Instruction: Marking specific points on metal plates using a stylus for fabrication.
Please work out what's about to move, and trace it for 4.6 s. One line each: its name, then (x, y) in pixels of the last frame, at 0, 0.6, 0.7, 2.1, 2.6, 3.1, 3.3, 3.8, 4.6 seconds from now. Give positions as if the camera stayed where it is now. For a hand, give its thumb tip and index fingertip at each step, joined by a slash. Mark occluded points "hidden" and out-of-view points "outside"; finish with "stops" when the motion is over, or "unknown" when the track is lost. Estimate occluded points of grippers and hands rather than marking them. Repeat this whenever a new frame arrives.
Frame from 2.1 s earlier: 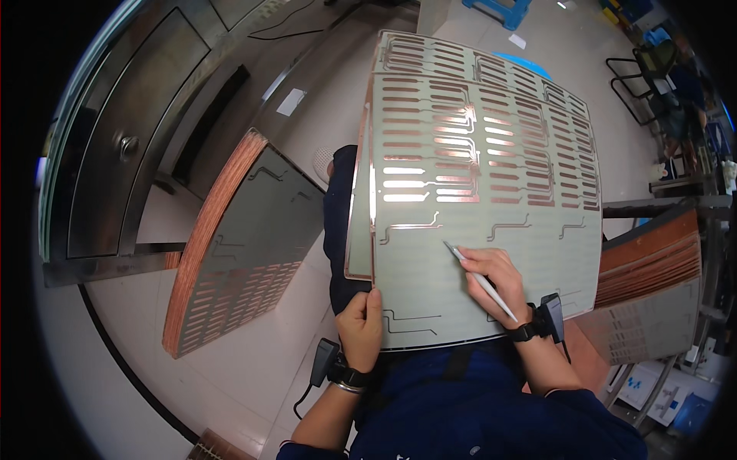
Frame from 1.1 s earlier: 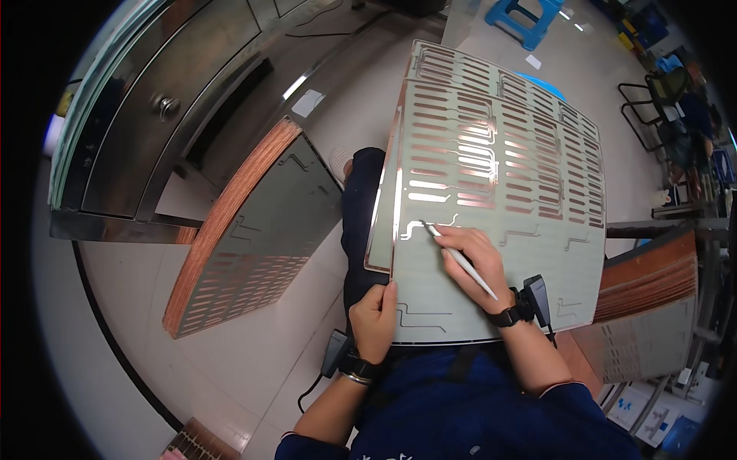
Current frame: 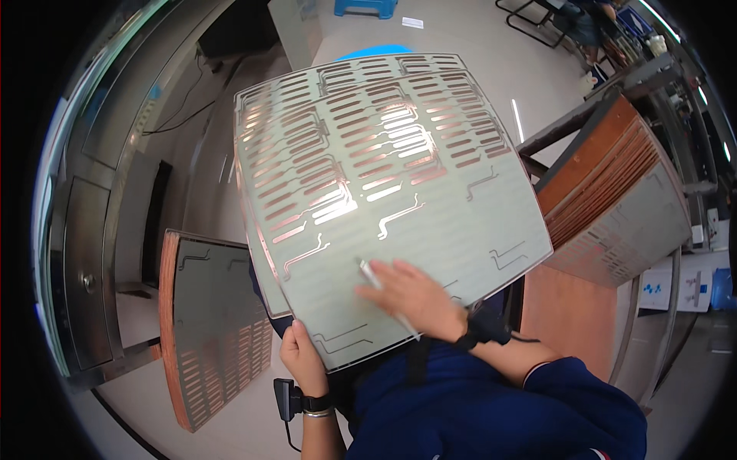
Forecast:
white stylus knife: (383, 293) (491, 241) (484, 247) (463, 296) (446, 293) (443, 303) (443, 303) (442, 316) (448, 307)
pale green panel with copper traces: (378, 201) (374, 194) (373, 192) (376, 183) stops
left hand: (295, 323)/(312, 336) (261, 302)/(280, 310) (260, 298)/(279, 306) (362, 308)/(366, 264) (365, 318)/(360, 270) stops
right hand: (388, 298)/(364, 281) (482, 222)/(472, 212) (472, 233)/(464, 223) (444, 290)/(438, 285) (416, 296)/(413, 285) (414, 299)/(411, 292) (413, 298)/(411, 292) (409, 313)/(409, 307) (417, 307)/(417, 301)

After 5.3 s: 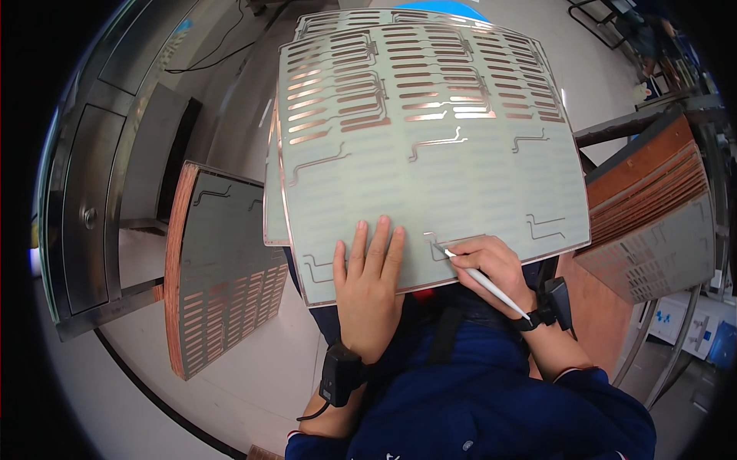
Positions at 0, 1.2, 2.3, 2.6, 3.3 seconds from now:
white stylus knife: (485, 282) (505, 280) (503, 246) (500, 246) (500, 241)
right hand: (457, 269)/(459, 261) (476, 263)/(480, 256) (478, 235)/(478, 220) (477, 234)/(477, 219) (475, 232)/(473, 216)

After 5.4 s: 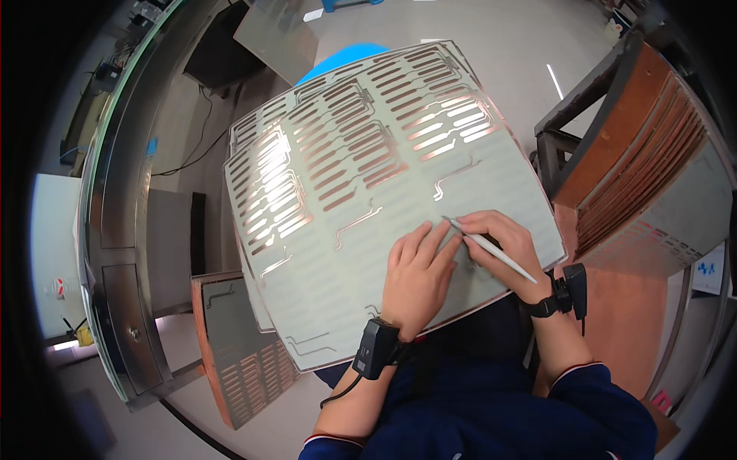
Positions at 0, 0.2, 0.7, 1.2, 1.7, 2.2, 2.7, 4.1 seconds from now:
white stylus knife: (493, 250) (493, 246) (502, 240) (509, 253) (502, 255) (538, 238) (547, 278) (562, 265)
pale green panel with copper traces: (368, 207) (364, 207) (363, 207) (381, 198) (383, 192) (386, 194) stops
left hand: (449, 265)/(457, 237) (448, 264)/(458, 237) (451, 262)/(461, 236) (449, 267)/(468, 245) (450, 263)/(463, 244) (419, 233)/(419, 195) (500, 348)/(527, 326) (446, 244)/(450, 203)
right hand: (469, 240)/(467, 226) (471, 239)/(466, 227) (476, 232)/(474, 221) (486, 245)/(482, 230) (482, 246)/(480, 232) (508, 226)/(509, 215) (519, 271)/(522, 261) (536, 253)/(538, 244)

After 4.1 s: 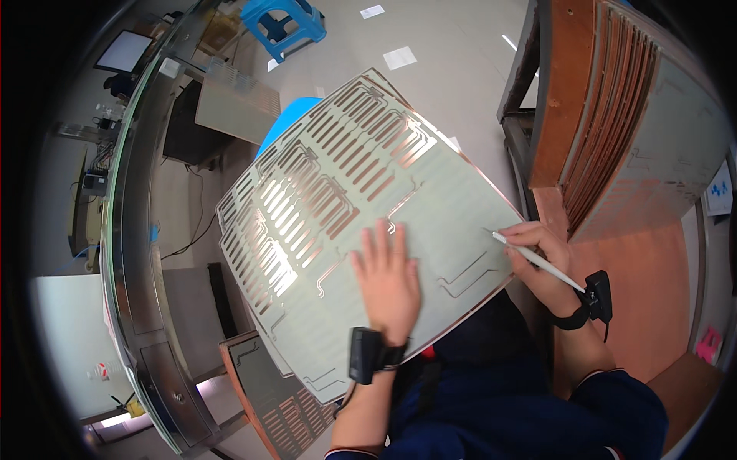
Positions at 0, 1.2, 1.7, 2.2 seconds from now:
white stylus knife: (538, 260) (451, 274) (455, 268) (583, 211)
left hand: (422, 267)/(412, 230) (398, 288)/(405, 262) (396, 276)/(387, 243) (531, 288)/(546, 253)
right hand: (507, 255)/(507, 246) (429, 273)/(420, 259) (432, 266)/(426, 255) (557, 194)/(557, 185)

